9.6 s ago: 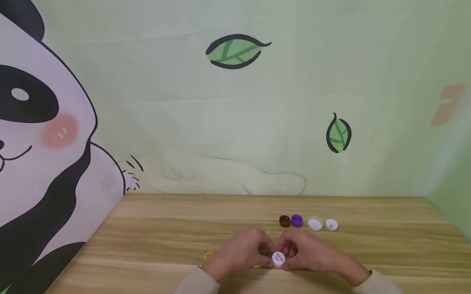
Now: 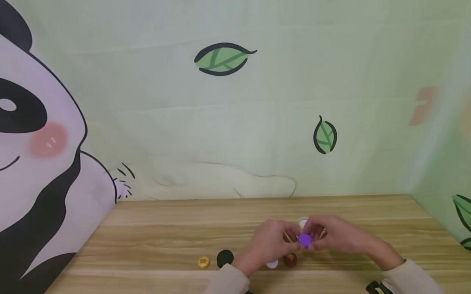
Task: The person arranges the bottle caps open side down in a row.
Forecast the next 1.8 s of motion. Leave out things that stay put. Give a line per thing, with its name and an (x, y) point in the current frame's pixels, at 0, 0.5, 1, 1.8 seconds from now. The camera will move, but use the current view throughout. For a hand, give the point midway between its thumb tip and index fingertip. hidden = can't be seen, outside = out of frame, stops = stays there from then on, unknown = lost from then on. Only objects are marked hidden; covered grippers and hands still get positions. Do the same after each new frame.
purple bottle cap: (305, 240) (304, 250) (306, 255) (306, 256)
left hand: (294, 235) (294, 245) (294, 248) (293, 222)
right hand: (297, 235) (297, 245) (299, 249) (296, 219)

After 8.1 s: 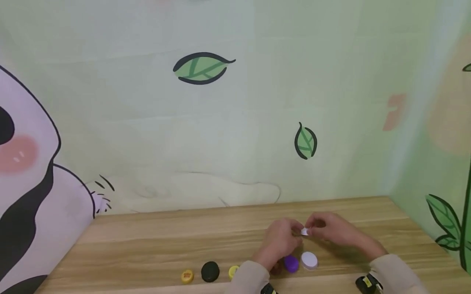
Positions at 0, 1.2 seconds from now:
small white bottle cap with gray mark: (305, 231) (317, 236)
left hand: (294, 228) (305, 231)
right hand: (298, 224) (308, 231)

